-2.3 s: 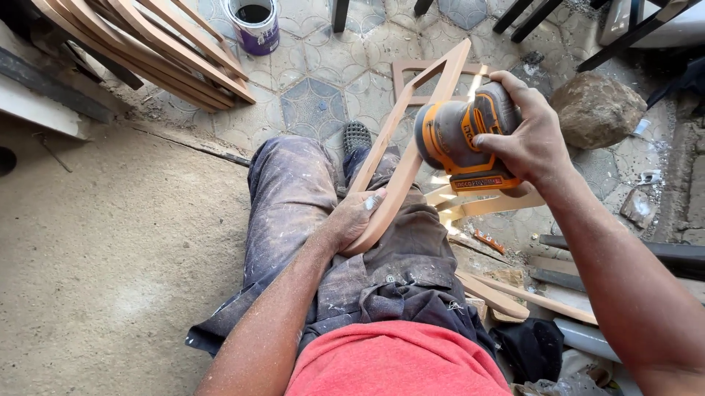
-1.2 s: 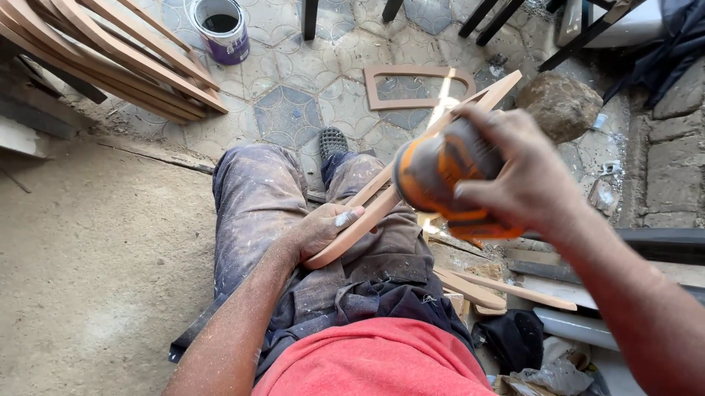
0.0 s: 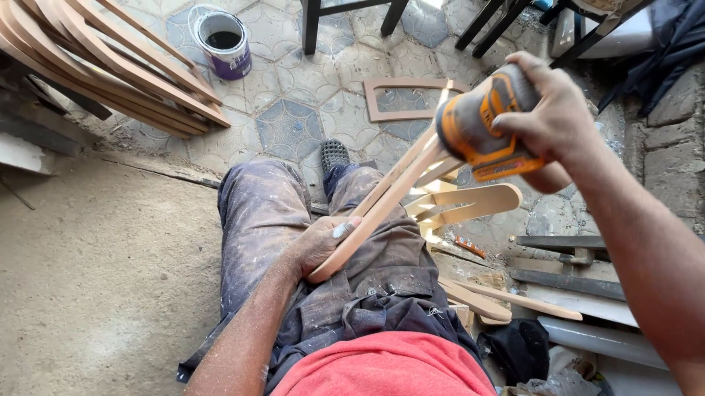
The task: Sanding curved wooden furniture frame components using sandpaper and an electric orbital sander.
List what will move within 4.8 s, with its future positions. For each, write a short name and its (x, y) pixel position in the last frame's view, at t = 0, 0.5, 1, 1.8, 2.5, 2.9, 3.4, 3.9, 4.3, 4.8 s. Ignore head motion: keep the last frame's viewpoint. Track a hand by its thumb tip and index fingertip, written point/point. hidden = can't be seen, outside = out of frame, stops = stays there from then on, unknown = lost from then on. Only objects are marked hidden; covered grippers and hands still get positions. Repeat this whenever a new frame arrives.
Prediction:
orange and grey orbital sander: (492, 124) (423, 214) (391, 223) (470, 156) (470, 149) (448, 204) (550, 175) (524, 165) (456, 193) (514, 163)
long arched wooden frame: (399, 181) (385, 156) (386, 152) (395, 199) (391, 196) (389, 193) (399, 213) (405, 201) (383, 208) (399, 204)
left hand: (356, 219)/(362, 235) (334, 201)/(350, 221) (336, 203)/(342, 218) (368, 236)/(363, 255) (345, 229)/(364, 241) (338, 213)/(355, 240) (299, 248)/(325, 255) (336, 225)/(319, 221) (338, 226)/(322, 222) (334, 229)/(317, 226)
right hand: (504, 123)/(508, 59) (435, 227)/(432, 155) (396, 249)/(429, 180) (473, 154)/(454, 95) (475, 160)/(472, 85) (463, 223)/(464, 138) (557, 185)/(586, 95) (536, 171)/(540, 94) (466, 202)/(449, 106) (525, 162)/(526, 91)

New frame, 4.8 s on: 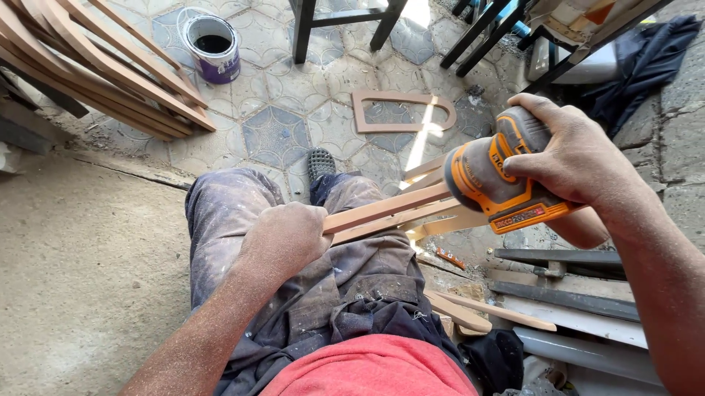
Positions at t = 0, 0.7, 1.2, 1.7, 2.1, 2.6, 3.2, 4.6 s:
orange and grey orbital sander: (501, 174) (485, 165) (497, 185) (443, 192) (533, 183) (497, 178) (443, 173) (498, 185)
long arched wooden frame: (391, 211) (367, 213) (347, 212) (337, 217) (356, 217) (348, 220) (338, 217) (344, 208)
left hand: (327, 235)/(310, 232) (301, 233)/(281, 230) (280, 227)/(270, 221) (310, 223)/(288, 217) (313, 227)/(290, 222) (317, 228)/(293, 222) (308, 225)/(285, 219) (305, 221)/(279, 217)
right hand: (511, 172)/(512, 107) (488, 168)/(493, 92) (510, 189)/(514, 117) (457, 197)/(446, 111) (546, 175)/(551, 129) (508, 180)/(514, 113) (445, 174)/(450, 90) (511, 188)/(517, 121)

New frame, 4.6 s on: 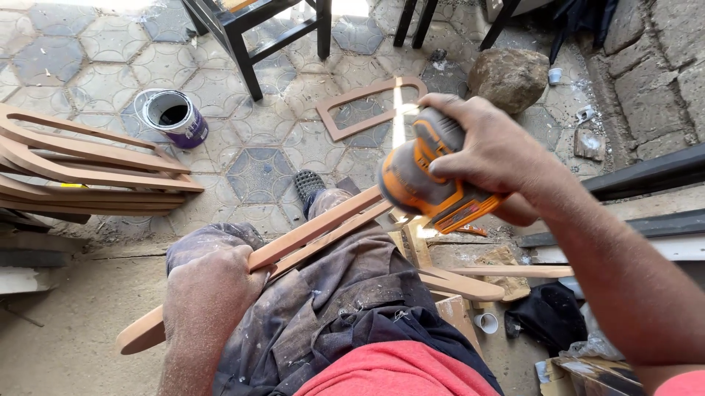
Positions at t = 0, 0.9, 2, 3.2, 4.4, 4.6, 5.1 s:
orange and grey orbital sander: (427, 171) (463, 153) (293, 226) (408, 188) (425, 261) (353, 286) (167, 376)
long arched wooden frame: (297, 244) (283, 236) (277, 239) (291, 249) (287, 275) (258, 283) (178, 291)
left hand: (262, 270)/(238, 276) (245, 255)/(218, 254) (141, 267)/(205, 263) (132, 307)/(147, 326) (50, 330)/(110, 322) (52, 322)/(108, 322) (72, 333)/(102, 317)
right hand: (436, 171)/(422, 103) (471, 154)/(505, 107) (306, 239)/(288, 145) (409, 186)/(419, 115) (436, 266)/(411, 193) (365, 291)/(324, 213) (181, 376)/(109, 306)

